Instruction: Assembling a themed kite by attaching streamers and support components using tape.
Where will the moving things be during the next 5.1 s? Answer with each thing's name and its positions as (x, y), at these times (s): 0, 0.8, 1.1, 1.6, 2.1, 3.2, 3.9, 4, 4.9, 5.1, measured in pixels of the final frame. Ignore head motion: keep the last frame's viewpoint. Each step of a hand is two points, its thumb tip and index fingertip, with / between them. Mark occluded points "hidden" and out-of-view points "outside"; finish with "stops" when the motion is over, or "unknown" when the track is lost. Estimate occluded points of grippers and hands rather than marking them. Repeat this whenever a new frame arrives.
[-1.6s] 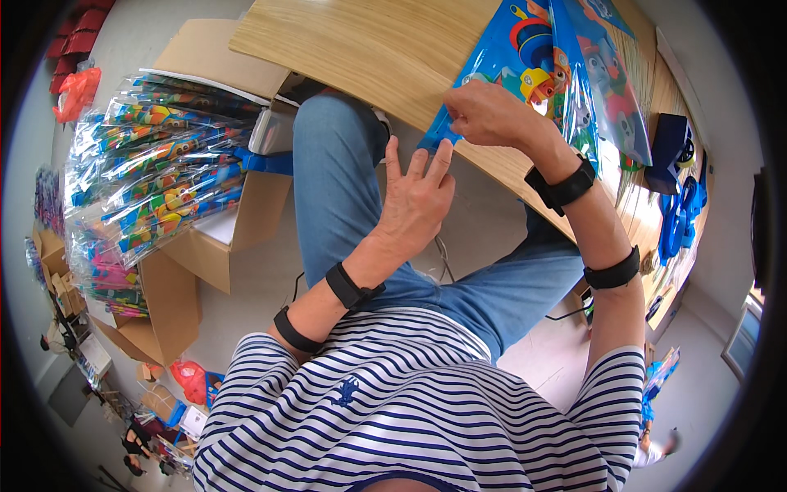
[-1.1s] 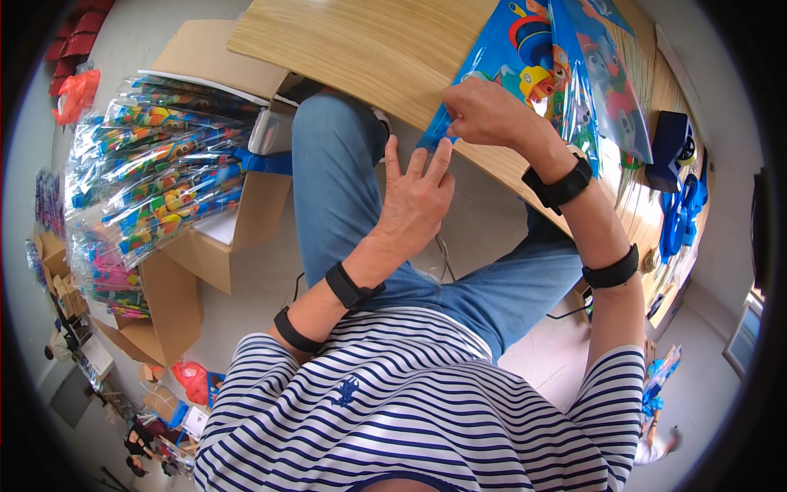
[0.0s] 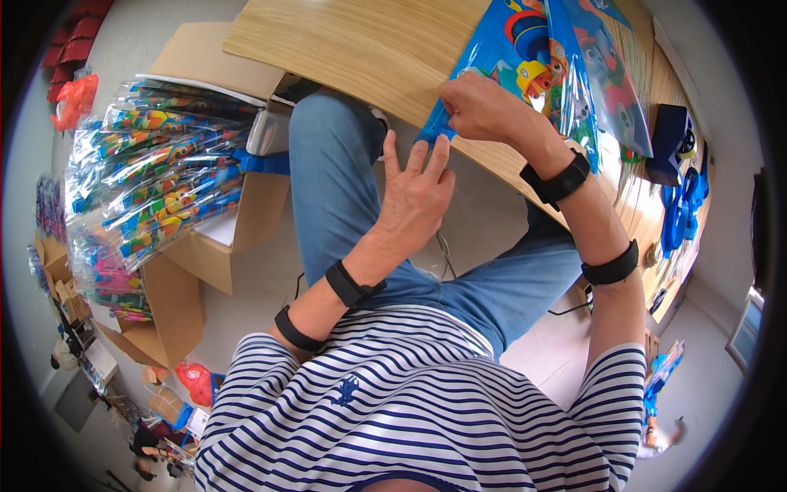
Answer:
cartoon-printed plastic kite: (539, 64) (541, 64) (541, 63) (542, 63) (542, 63) (542, 61) (557, 62) (573, 69) (516, 25) (525, 34)
left hand: (440, 194)/(436, 185) (439, 205)/(436, 191) (443, 189)/(440, 175) (439, 183)/(436, 169) (438, 185)/(435, 173) (433, 91)/(422, 70) (434, 66)/(415, 61) (435, 65)/(416, 58) outside outside
right hand: (458, 115)/(460, 111) (453, 114)/(457, 108) (451, 115)/(457, 108) (453, 115)/(459, 104) (462, 93)/(483, 88) (604, 124)/(621, 129) (636, 131)/(639, 132) (667, 140)/(669, 142) (665, 153)/(670, 156) (661, 147)/(669, 144)

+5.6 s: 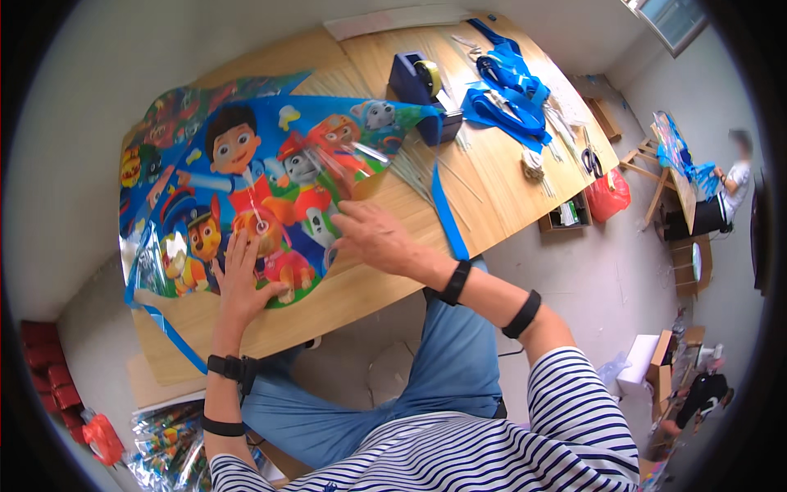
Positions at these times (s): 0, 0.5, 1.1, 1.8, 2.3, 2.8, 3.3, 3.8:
blue streamer: hidden (478, 104) (487, 108) (476, 190) (428, 241) (369, 345) (341, 371) (337, 371)
pile of blue streamers: (510, 92) (510, 92) (510, 92) (510, 92) (505, 77) (503, 74) (509, 77) (509, 77)
left hand: (283, 289)/(254, 237) (320, 297)/(309, 266) (384, 274)/(379, 254) (453, 260)/(445, 242) (356, 384)/(356, 355) (262, 456)/(262, 449) stops
right hand: (345, 236)/(344, 213) (500, 116)/(501, 114) (479, 119)/(482, 124) (471, 198)/(460, 201) (494, 99)/(484, 102) (520, 62)/(518, 67) (493, 127)/(492, 123) (468, 107)/(471, 94)

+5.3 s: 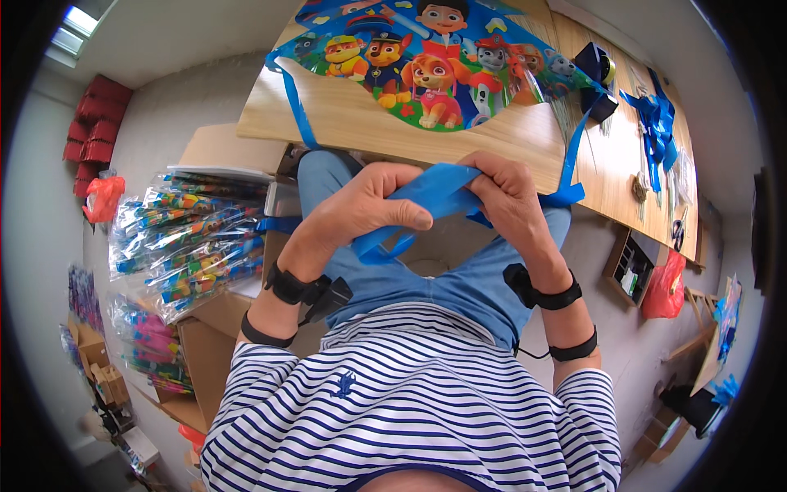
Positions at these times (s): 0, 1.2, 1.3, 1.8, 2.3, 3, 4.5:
blue streamer: (406, 207) (441, 73) (445, 60) (455, 80) (402, 18) (360, 57) (360, 57)
blue streamer: (465, 191) (549, 351) (546, 341) (539, 291) (470, 238) (446, 163) (430, 246)
left hand: (433, 212)/(434, 203) outside outside (434, 144)/(425, 126) outside (428, 133)/(419, 89) (414, 166)/(416, 142)
right hand: (474, 185)/(459, 182) (549, 363)/(544, 370) (549, 357)/(545, 364) (545, 276)/(544, 291) (484, 232)/(479, 238) (461, 157)/(462, 167) (402, 197)/(395, 200)

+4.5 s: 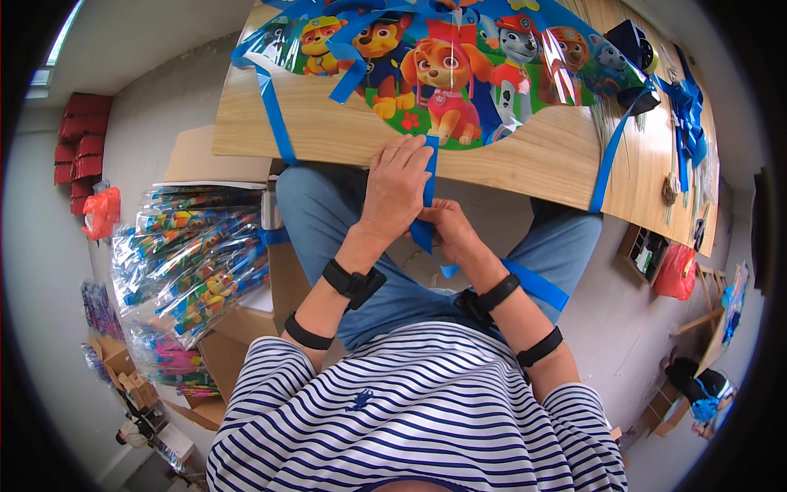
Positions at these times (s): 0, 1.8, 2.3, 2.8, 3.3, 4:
blue streamer: (449, 268) (434, 235) (476, 227) (472, 227) stops
left hand: (427, 176)/(428, 148) (440, 182)/(436, 151) (438, 183)/(437, 152) (438, 183)/(436, 152) (438, 193)/(438, 157) (436, 192)/(437, 158)
right hand: (414, 208)/(406, 210) (414, 209)/(408, 212) (455, 134)/(456, 130) (446, 134)/(452, 129) (439, 136)/(450, 129) (440, 135)/(450, 129)

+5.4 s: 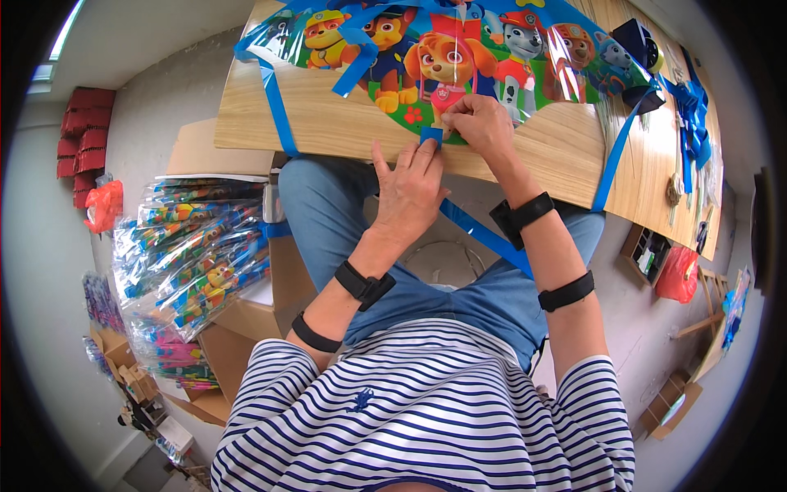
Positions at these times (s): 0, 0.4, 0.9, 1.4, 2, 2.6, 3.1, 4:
cartoon-printed plastic kite: (449, 39) (449, 39) (449, 39) (451, 31) (457, 24) stops
blue streamer: (475, 229) (470, 224) (488, 242) (484, 241) (479, 239) (480, 239) (470, 243) (437, 167)
left hand: (441, 192)/(439, 152) (441, 191)/(442, 153) (432, 193)/(428, 158) (430, 194)/(425, 160) (428, 195)/(424, 160) (429, 194)/(426, 156) (424, 193)/(420, 160) (352, 4)/outside
right hand: (445, 119)/(453, 117) (452, 122)/(458, 120) (629, 105)/(630, 120) (591, 95)/(591, 101) (619, 65)/(618, 67) (576, 123)/(586, 126) (625, 127)/(626, 129) (586, 139)/(585, 139)

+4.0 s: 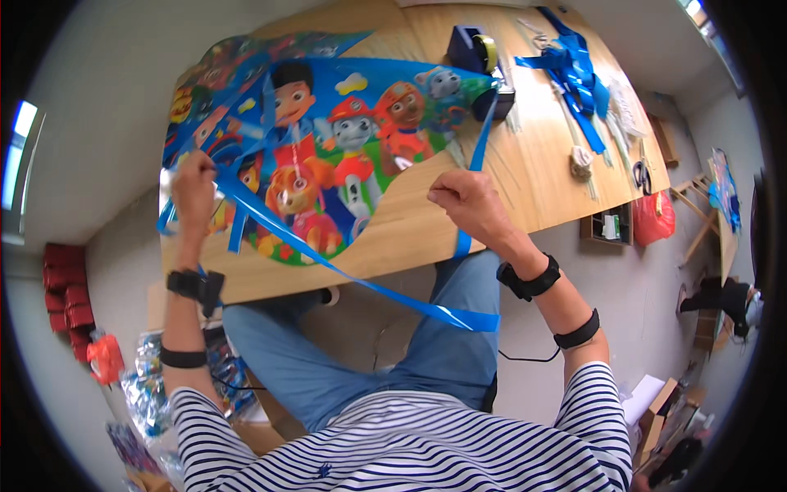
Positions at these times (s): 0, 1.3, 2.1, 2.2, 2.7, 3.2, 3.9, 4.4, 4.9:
cartoon-printed plastic kite: (298, 154) (306, 134) (305, 133) (306, 133) (306, 133) (305, 134) (304, 131) (296, 154) (278, 174)
blue streamer: (338, 271) (382, 244) stops
left hand: (211, 173)/(209, 170) (477, 82)/(473, 74) (478, 81)/(475, 79) (478, 81)/(476, 79) (479, 80)/(476, 80) (470, 77)/(468, 78) (460, 78)/(460, 72) (434, 138)/(445, 131) (297, 244)/(292, 228)
right hand: (436, 192)/(437, 192) (494, 70)/(494, 75) (492, 67)/(493, 71) (493, 68)/(495, 72) (493, 67)/(499, 73) (497, 68)/(497, 71) (494, 69)/(496, 76) (503, 66)/(512, 67) (418, 138)/(421, 125)

